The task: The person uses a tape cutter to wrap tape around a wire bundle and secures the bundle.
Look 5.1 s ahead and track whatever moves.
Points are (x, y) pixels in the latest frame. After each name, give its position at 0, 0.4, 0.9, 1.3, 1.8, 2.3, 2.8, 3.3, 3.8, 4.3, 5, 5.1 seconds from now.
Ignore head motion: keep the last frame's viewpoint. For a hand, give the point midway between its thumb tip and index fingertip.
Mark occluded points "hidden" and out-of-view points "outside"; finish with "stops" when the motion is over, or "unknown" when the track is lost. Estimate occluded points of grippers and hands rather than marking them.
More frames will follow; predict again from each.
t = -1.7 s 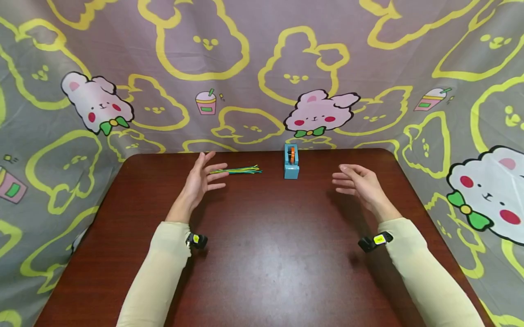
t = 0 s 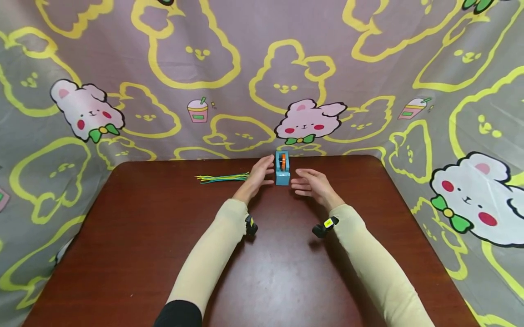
left hand: (273, 156) (277, 155) (278, 161) stops
right hand: (296, 170) (291, 171) (287, 170) (286, 171) (284, 172) (284, 172) (284, 171) (283, 168) (284, 172) (284, 173) stops

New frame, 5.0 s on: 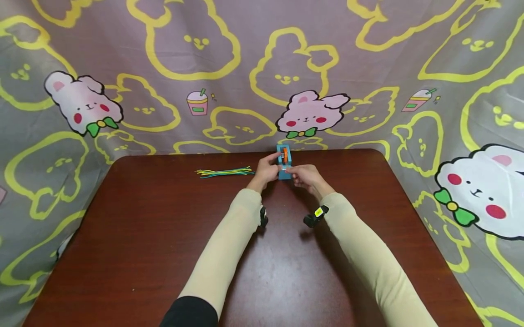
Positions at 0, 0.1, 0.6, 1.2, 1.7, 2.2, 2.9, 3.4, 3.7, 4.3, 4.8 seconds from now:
strip of clear tape: hidden hidden (288, 168) (287, 170) (288, 172) (289, 174) (290, 176) (291, 178) stops
right hand: (286, 170) (286, 171) (286, 174) (287, 176) (287, 179) (288, 182) (291, 185) (292, 190) (292, 191) (293, 194) (296, 198)

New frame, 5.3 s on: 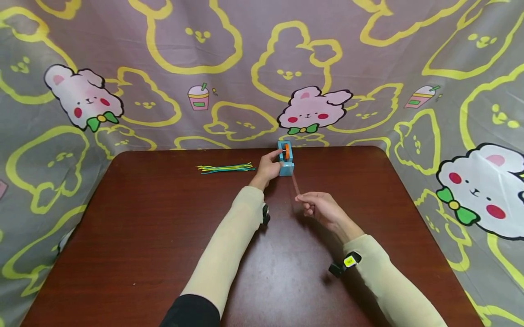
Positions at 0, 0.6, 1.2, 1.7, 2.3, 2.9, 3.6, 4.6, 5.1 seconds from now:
strip of clear tape: (294, 180) (294, 183) (293, 184) (292, 185) (294, 188) (295, 191) (295, 195) stops
left hand: (282, 156) (281, 156) (282, 156) (281, 155) (281, 155) (282, 155) (282, 156) (272, 153) (253, 155)
right hand: (297, 199) (297, 204) (297, 207) (297, 209) (299, 214) (300, 222) (300, 230) (296, 231) (295, 231)

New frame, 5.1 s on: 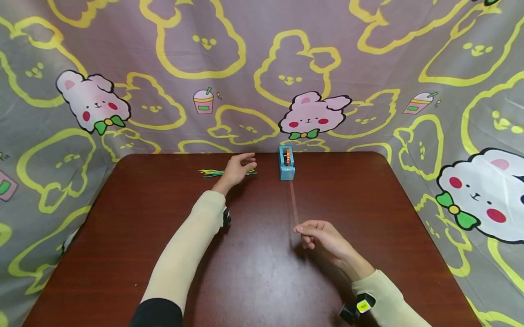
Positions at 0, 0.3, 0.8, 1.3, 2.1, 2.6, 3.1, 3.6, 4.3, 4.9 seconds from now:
left hand: (255, 158) (241, 158) (226, 163) (224, 169) (225, 172) (225, 173) (225, 172) (219, 174) (215, 177) (220, 180)

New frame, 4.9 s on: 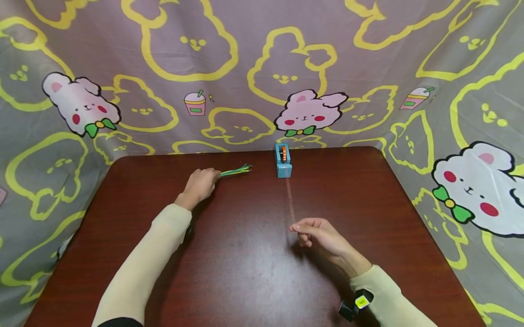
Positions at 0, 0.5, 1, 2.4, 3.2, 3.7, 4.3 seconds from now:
yellow, green and blue wire bundle: (223, 174) (238, 187) (261, 199) (293, 219) stops
left hand: (217, 180) (233, 192) (256, 203) (284, 225) stops

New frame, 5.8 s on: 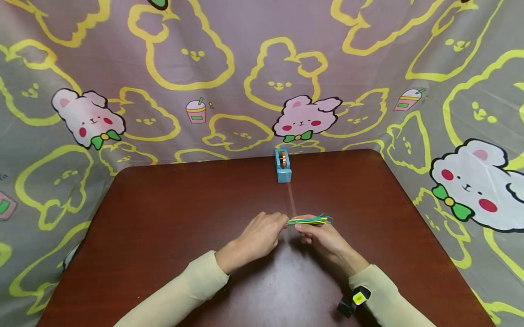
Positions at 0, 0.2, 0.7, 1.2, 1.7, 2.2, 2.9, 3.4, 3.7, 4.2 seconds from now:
right hand: (293, 224) (295, 224) (311, 219) (306, 222) (304, 229) (305, 229) (305, 230) (302, 229) stops

